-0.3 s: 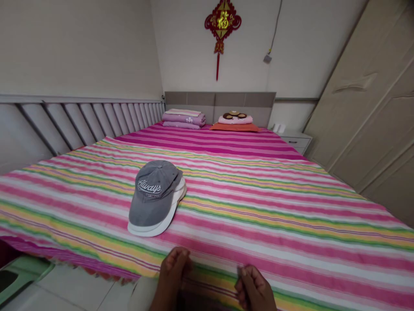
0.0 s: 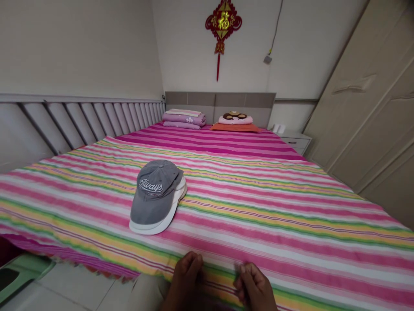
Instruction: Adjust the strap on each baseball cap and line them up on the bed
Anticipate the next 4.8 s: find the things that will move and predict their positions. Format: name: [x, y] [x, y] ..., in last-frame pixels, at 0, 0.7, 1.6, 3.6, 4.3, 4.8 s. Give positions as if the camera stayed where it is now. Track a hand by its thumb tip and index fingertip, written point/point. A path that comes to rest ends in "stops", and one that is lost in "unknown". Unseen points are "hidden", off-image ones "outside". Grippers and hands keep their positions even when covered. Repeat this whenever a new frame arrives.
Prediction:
gray "Always" baseball cap: [155, 188] [155, 188] [155, 188] [207, 227] [246, 280] [252, 284]
left hand: [202, 255]/[199, 270] [217, 269]/[207, 284] [191, 217]/[191, 251] [187, 266]/[190, 250] [198, 261]/[210, 270] [206, 267]/[214, 249]
right hand: [240, 264]/[242, 282] [238, 278]/[250, 298] [322, 244]/[284, 245] unknown

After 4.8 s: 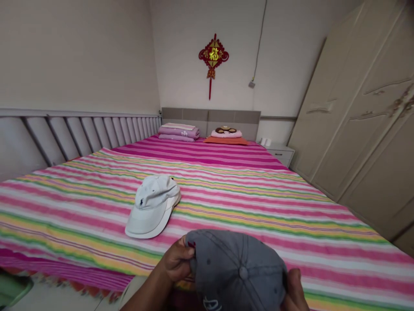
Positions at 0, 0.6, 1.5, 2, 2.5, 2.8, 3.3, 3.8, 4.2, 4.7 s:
gray "Always" baseball cap: [236, 272] [241, 286] [227, 309] outside outside outside outside outside outside outside
left hand: [197, 252]/[203, 240] [194, 242]/[196, 237] [223, 248]/[224, 247] [228, 257]/[229, 259] [233, 274]/[234, 269] [233, 268]/[232, 265] [229, 263]/[228, 259] [227, 263]/[227, 260] [228, 271]/[227, 264] [227, 267]/[227, 262]
right hand: [286, 267]/[258, 268] [283, 264]/[269, 248] unknown

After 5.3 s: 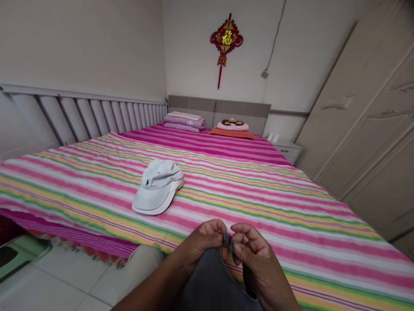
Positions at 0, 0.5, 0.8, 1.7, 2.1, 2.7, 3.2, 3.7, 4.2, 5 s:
gray "Always" baseball cap: [216, 284] [216, 284] [218, 284] [226, 283] [228, 290] [229, 292] [227, 296] [225, 298] [224, 297] [228, 299]
left hand: [225, 237]/[225, 235] [227, 244]/[223, 234] [226, 234]/[222, 238] [226, 236]/[224, 238] [238, 257]/[235, 240] [234, 254]/[237, 244] [232, 258]/[234, 250] [229, 257]/[226, 251] [230, 256]/[226, 250] [228, 254]/[230, 249]
right hand: [234, 243]/[233, 229] [228, 247]/[226, 233] [228, 245]/[225, 237] [234, 247]/[236, 249] [242, 240]/[243, 240] [246, 233]/[244, 239] [243, 235]/[240, 240] [236, 241]/[236, 242] [234, 247]/[237, 244] [233, 248]/[240, 245]

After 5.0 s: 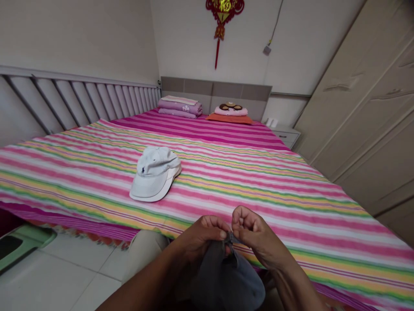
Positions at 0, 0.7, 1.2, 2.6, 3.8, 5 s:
gray "Always" baseball cap: [226, 276] [228, 282] [227, 281] [218, 277] [227, 278] [231, 286]
left hand: [226, 236]/[228, 231] [228, 241]/[228, 235] [227, 238]/[226, 233] [225, 225]/[222, 223] [219, 220]/[226, 231] [230, 246]/[220, 243]
right hand: [232, 231]/[238, 227] [232, 234]/[237, 229] [233, 231]/[237, 236] [229, 236]/[227, 231] [235, 226]/[240, 239] [238, 228]/[240, 241]

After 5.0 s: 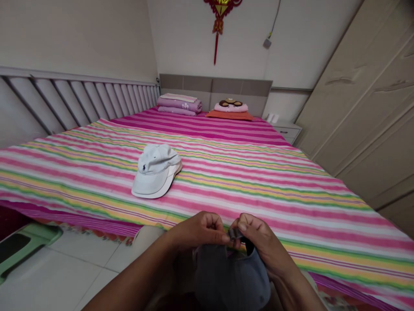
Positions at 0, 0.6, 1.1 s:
right hand: [237, 221]/[240, 234] [234, 228]/[243, 235] [230, 242]/[223, 233]

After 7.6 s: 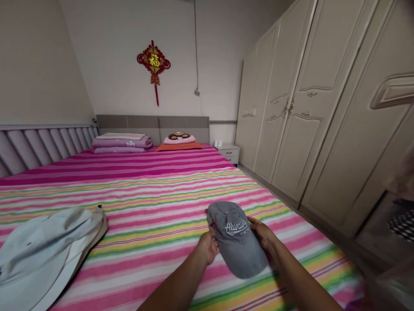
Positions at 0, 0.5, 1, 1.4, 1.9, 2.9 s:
left hand: [219, 233]/[222, 229] [221, 234]/[221, 229] [217, 229]/[217, 229] [217, 228]/[217, 230] [217, 228]/[218, 228] [212, 226]/[219, 226]

